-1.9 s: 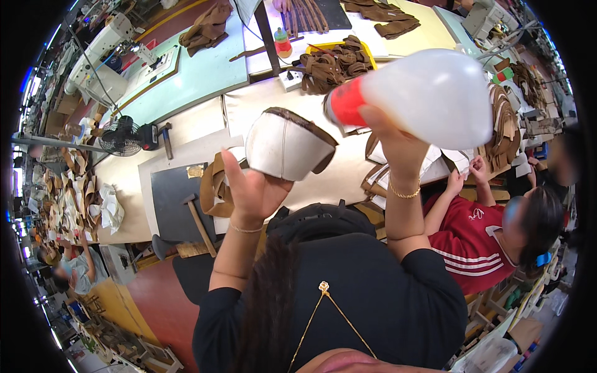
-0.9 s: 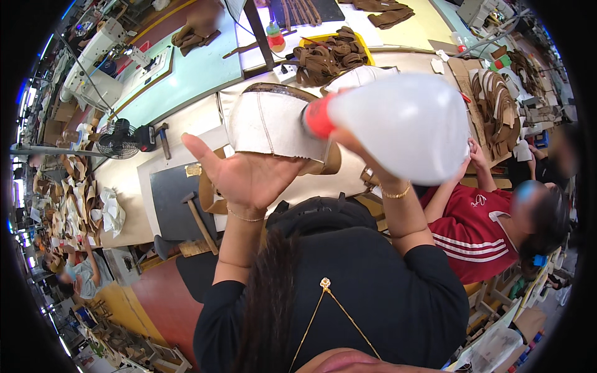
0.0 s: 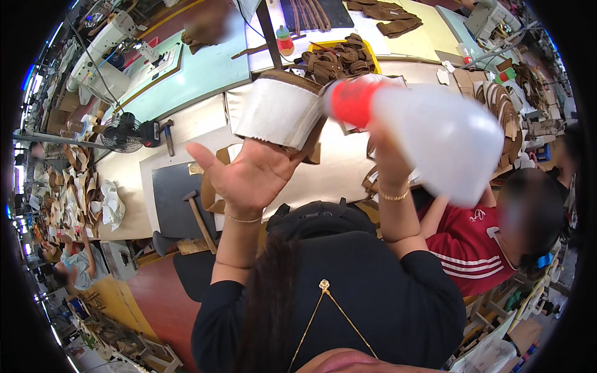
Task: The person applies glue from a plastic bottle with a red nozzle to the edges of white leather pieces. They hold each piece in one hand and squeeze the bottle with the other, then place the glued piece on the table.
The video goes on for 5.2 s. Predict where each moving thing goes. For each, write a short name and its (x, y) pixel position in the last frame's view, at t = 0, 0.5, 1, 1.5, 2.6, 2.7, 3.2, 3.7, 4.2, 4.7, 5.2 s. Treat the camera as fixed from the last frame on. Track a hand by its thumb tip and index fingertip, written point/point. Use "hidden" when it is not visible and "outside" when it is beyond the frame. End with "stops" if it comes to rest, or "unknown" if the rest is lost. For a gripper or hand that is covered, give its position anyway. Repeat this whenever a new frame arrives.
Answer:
plastic glue bottle with red nozzle: (422, 132) (377, 172) (436, 102) (417, 94) (436, 123) (415, 94) (428, 139) (451, 139) (452, 110) (397, 102) (440, 100)
white leather piece with brown trim: (280, 112) (287, 119) (326, 141) (346, 148) (337, 140) (337, 140) (342, 143) (348, 148) (322, 120) (324, 117) (391, 107)
left hand: (183, 149)/(279, 99) (198, 161)/(294, 117) (263, 195)/(303, 136) (294, 219)/(300, 144) unknown
right hand: (354, 129)/(353, 95) (344, 142)/(342, 114) (378, 102)/(382, 86) (369, 111)/(384, 91) (373, 131)/(387, 107) (371, 120)/(384, 98) (376, 135)/(402, 103) (385, 145)/(406, 91) (450, 121)/(422, 96) (407, 115)/(380, 92) (439, 101)/(435, 104)

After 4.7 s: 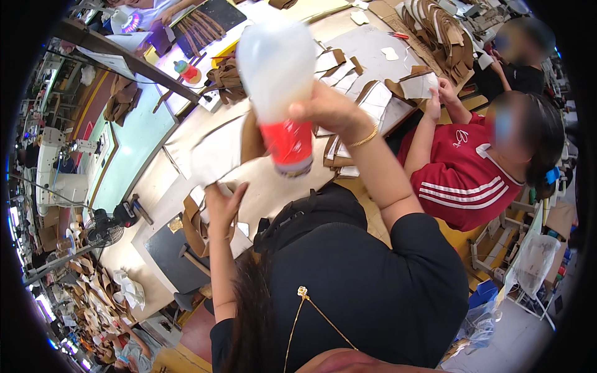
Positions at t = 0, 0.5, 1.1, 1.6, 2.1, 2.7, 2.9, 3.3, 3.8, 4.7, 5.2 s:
plastic glue bottle with red nozzle: (280, 93) (358, 46) (343, 62) (285, 117) (311, 117) (294, 112) (308, 97) (314, 124) (330, 112) (300, 124) (301, 137)
white leather piece with brown trim: (224, 149) (296, 90) (306, 83) (306, 83) (306, 83) (306, 83) hidden hidden hidden hidden hidden
white leather piece with brown trim: (198, 222) (198, 222) (198, 222) (205, 218) (214, 216) (201, 202) (222, 181) (238, 174) (242, 181) (220, 191) (229, 200)
left hand: (242, 185)/(213, 168) (299, 146)/(281, 144) (320, 173)/(315, 167) (226, 185)/(220, 191) (191, 215)/(192, 218) (167, 216)/(179, 192) (192, 185)/(212, 166) (209, 175)/(234, 152) (217, 186)/(238, 169) (241, 210)/(234, 189) (257, 221)/(250, 199)
right hand: (290, 107)/(263, 91) (357, 49)/(357, 52) (338, 65)/(341, 66) (281, 128)/(286, 125) (303, 126)/(307, 125) (287, 126)/(287, 112) (302, 111)/(299, 94) (278, 143)/(289, 109) (269, 152)/(276, 104) (258, 182)/(258, 121) (251, 167)/(241, 121)

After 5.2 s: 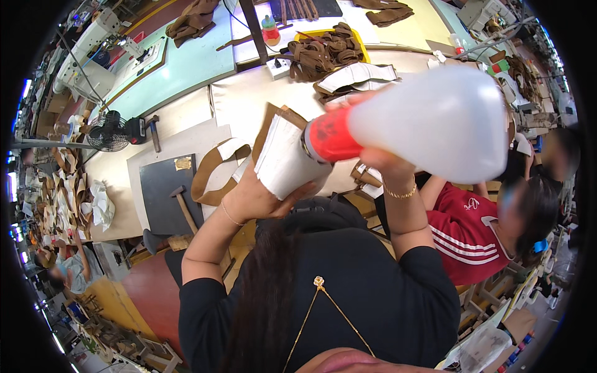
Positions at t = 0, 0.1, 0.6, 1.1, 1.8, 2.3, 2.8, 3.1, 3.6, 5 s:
plastic glue bottle with red nozzle: (415, 126) (409, 69) (389, 76) (448, 82) (464, 108) (412, 89) (462, 115) (448, 128) (403, 87) (432, 99)
white leather piece with brown trim: (287, 154) (288, 154) (292, 162) (290, 162) (292, 158) (286, 164) (288, 163) (291, 166) (287, 141) (300, 137)
left hand: (302, 187)/(307, 163) (299, 189)/(309, 168) (291, 192)/(325, 165) (299, 190)/(327, 163) (307, 196)/(324, 164) (297, 202)/(312, 180) (307, 198)/(316, 167) (303, 201)/(307, 187) (321, 186)/(319, 146) (219, 128)/(287, 119)
right hand: (367, 126)/(367, 88) (364, 108)/(368, 79) (338, 109)/(352, 72) (379, 93)/(391, 71) (367, 136)/(383, 92) (367, 120)/(369, 88) (366, 128)/(380, 83) (363, 143)/(383, 83) (337, 122)/(352, 88) (387, 104)/(402, 83)

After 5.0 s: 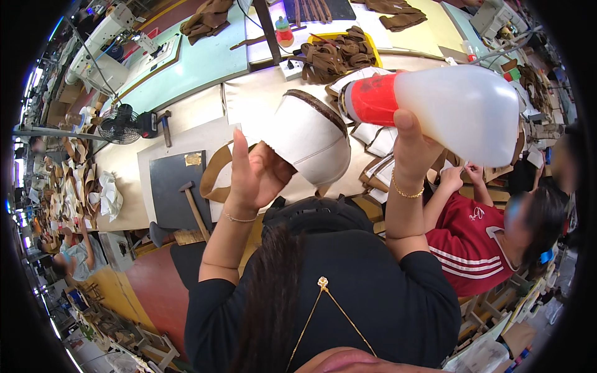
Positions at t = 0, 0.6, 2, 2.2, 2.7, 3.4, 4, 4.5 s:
plastic glue bottle with red nozzle: (438, 107) (387, 90) (388, 131) (388, 160) (429, 127) (396, 123) (412, 86) (339, 95)
white leather piece with brown trim: (308, 140) (302, 135) (297, 120) (291, 109) (311, 119) (286, 108) (293, 114) (268, 89)
left hand: (229, 127)/(296, 122) (219, 137)/(311, 116) (213, 138)/(309, 107) (204, 133)/(298, 92) (207, 135)/(302, 95) (212, 126)/(275, 95) (217, 127)/(281, 99) (208, 116)/(291, 84)
right hand: (393, 111)/(409, 90) (322, 120)/(331, 94) (338, 141)/(346, 110) (332, 148)/(346, 115) (356, 135)/(361, 100) (341, 128)/(356, 99) (370, 91)/(383, 74) (302, 119)/(307, 92)

